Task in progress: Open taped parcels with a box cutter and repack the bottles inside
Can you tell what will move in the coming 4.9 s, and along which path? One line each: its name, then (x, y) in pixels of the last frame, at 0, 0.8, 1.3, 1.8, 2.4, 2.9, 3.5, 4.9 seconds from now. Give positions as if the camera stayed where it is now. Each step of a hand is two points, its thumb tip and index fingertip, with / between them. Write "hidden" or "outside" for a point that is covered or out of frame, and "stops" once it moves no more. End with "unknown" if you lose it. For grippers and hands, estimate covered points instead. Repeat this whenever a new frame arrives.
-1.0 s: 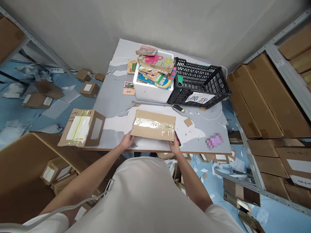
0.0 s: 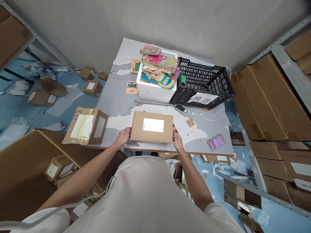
small oblong taped cardboard box: (152, 127) (153, 129) (154, 123) (153, 123) (151, 128) (151, 128) (152, 126) (154, 118)
left hand: (131, 129)/(133, 129) (136, 124)/(133, 131) (136, 116)/(136, 123) (138, 135)/(137, 130) (136, 121)/(134, 129) (132, 124)/(133, 128) (135, 136)/(135, 133) (141, 122)/(137, 116)
right hand: (174, 134)/(171, 132) (173, 127)/(172, 132) (176, 122)/(170, 124) (168, 138)/(169, 129) (170, 125)/(169, 131) (174, 128)/(170, 128) (169, 138)/(168, 137) unknown

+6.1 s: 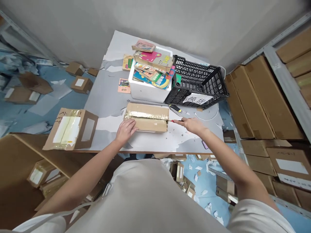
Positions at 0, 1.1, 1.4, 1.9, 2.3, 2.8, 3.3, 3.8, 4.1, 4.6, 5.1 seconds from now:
small oblong taped cardboard box: (147, 118) (147, 118) (148, 118) (146, 119) (148, 121) (149, 122) (147, 121) (148, 121) (148, 123) stops
red and black box cutter: (179, 122) (179, 132) (178, 138) (167, 137) (167, 119) (168, 145) (174, 133) (174, 127) (176, 133) (174, 135) (179, 147)
left hand: (138, 128)/(138, 123) (145, 131)/(144, 108) (146, 130)/(144, 108) (135, 105)/(136, 103) (134, 130)/(133, 132) (143, 108)/(142, 100) (129, 109)/(130, 108) (139, 128)/(135, 111) (145, 135)/(139, 113) stops
right hand: (187, 125)/(176, 121) (178, 135)/(173, 126) (177, 140)/(172, 130) (167, 135)/(168, 134) (166, 119)/(167, 117) (168, 142)/(167, 141) (174, 130)/(173, 129) (174, 127)/(174, 121) (174, 135)/(175, 125) (176, 140)/(173, 131) (179, 148)/(178, 139)

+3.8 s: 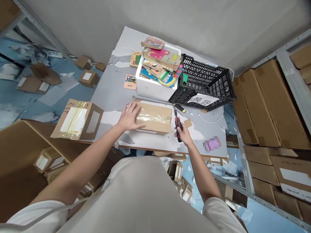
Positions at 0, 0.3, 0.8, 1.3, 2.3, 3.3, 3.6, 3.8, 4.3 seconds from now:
small oblong taped cardboard box: (152, 118) (151, 120) (152, 121) (151, 122) (151, 125) (151, 124) (153, 122) (154, 114) (155, 113)
red and black box cutter: (178, 126) (177, 132) (176, 135) (182, 146) (176, 124) (177, 133) (180, 120) (179, 113) (149, 110)
left hand: (142, 125)/(139, 108) (147, 132)/(143, 110) (148, 132)/(144, 110) (148, 132)/(144, 110) (138, 116)/(135, 120) (131, 125)/(131, 128) (136, 115)/(134, 119) (143, 120)/(141, 112) (144, 119)/(146, 116)
right hand: (177, 126)/(178, 120) (176, 134)/(178, 125) (179, 139)/(176, 130) (181, 147)/(181, 138) (169, 123)/(174, 125) (170, 133)/(174, 134) (173, 120)/(177, 122) (174, 114)/(178, 115) (154, 112)/(145, 106)

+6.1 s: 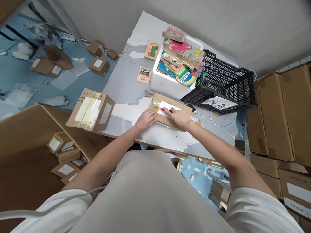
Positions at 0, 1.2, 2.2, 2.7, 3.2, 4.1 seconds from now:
small oblong taped cardboard box: (169, 113) (170, 113) (169, 113) (168, 114) (159, 124) (160, 119)
red and black box cutter: (168, 113) (198, 133) (192, 136) (191, 141) (185, 114) (180, 144)
left hand: (157, 121)/(159, 115) (165, 125)/(166, 103) (167, 124)/(165, 103) (162, 100)/(160, 93) (140, 127)/(138, 130) (150, 101)/(148, 97)
right hand: (174, 114)/(164, 108) (195, 134)/(195, 125) (191, 144)/(193, 134) (191, 137)/(190, 135) (183, 109)/(183, 110) (177, 142)/(175, 139)

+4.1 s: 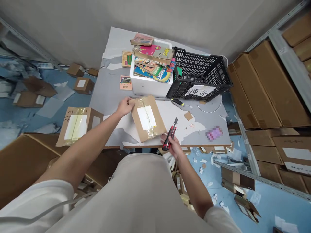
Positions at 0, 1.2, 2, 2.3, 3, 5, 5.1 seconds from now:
small oblong taped cardboard box: (148, 118) (159, 106) (153, 121) (158, 121) (132, 122) (125, 121) (126, 121)
red and black box cutter: (170, 135) (178, 124) (182, 136) (177, 130) (174, 136) stops
left hand: (134, 104)/(132, 101) (149, 130)/(143, 109) (149, 129)/(143, 110) (147, 134)/(145, 121) (145, 134)/(146, 123) (146, 125)/(142, 122) (144, 127)/(142, 120)
right hand: (168, 134)/(166, 132) (176, 127)/(174, 118) (182, 136)/(180, 127) (178, 135)/(179, 129) (162, 110)/(160, 107) (159, 126)/(157, 122) (158, 127)/(156, 123)

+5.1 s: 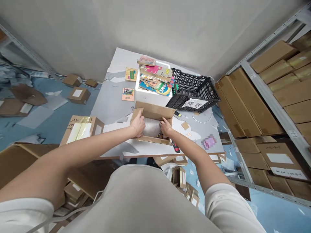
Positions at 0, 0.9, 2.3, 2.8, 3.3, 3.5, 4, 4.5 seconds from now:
small oblong taped cardboard box: (152, 124) (138, 122) (136, 108) (133, 106) (141, 122) stops
white foam wrapping sleeve: (152, 127) (145, 125) (145, 124) (146, 122) (159, 122) (155, 139) (150, 164) (98, 123)
black book with 365 on the cover: hidden hidden hidden hidden hidden hidden (168, 143) (167, 130)
left hand: (148, 135)/(145, 128) (140, 138)/(139, 121) (143, 138)/(137, 120) (143, 135)/(137, 119) unknown
right hand: (159, 135)/(158, 132) (158, 134)/(160, 132) (157, 130)/(156, 121) (159, 129)/(156, 125) (182, 118)/(175, 113) (176, 123)/(168, 121) (168, 142)/(159, 134) (187, 129)/(184, 125)

